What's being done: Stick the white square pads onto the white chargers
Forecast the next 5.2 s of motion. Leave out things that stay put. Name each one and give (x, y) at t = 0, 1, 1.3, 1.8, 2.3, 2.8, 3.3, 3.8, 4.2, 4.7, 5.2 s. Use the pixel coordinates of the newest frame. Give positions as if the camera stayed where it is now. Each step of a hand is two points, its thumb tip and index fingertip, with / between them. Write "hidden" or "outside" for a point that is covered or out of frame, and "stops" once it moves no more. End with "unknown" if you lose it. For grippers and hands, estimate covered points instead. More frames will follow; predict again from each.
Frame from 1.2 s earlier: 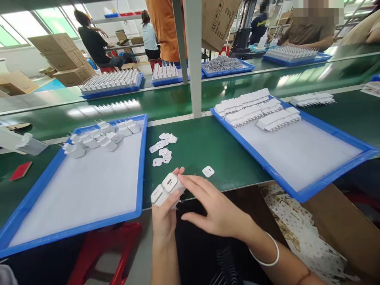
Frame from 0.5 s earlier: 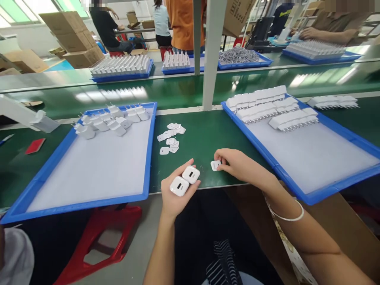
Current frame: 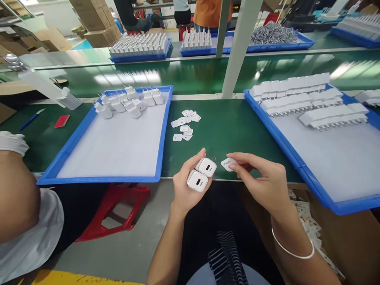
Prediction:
pair of white chargers: (201, 175) (205, 185) (206, 185) (206, 187) (207, 187) (209, 184) (188, 177) (191, 180) (185, 177) (192, 176) (205, 180)
white square pad: (228, 164) (213, 177) (213, 177) (214, 178) (215, 178) (217, 177) (195, 172) (194, 177) (188, 175) (197, 172) (215, 178)
white square pad: hidden hidden hidden hidden hidden hidden hidden (186, 130) (189, 121) (207, 163) (215, 165)
left hand: (212, 176)/(204, 154) (211, 183)/(212, 165) (212, 183)/(213, 165) (212, 184)/(214, 166) (213, 184)/(215, 167) (220, 185)/(215, 164) (206, 183)/(196, 163) (205, 186)/(198, 167) (199, 186)/(194, 166) (205, 185)/(203, 163) (222, 192)/(217, 171)
right hand: (233, 164)/(228, 159) (214, 175)/(210, 167) (214, 175)/(211, 168) (214, 179)/(211, 165) (214, 177)/(212, 164) (214, 173)/(216, 165) (202, 144)/(202, 140) (186, 135)/(187, 128) (192, 124)/(189, 127) (217, 169)/(200, 156) (223, 167)/(218, 163)

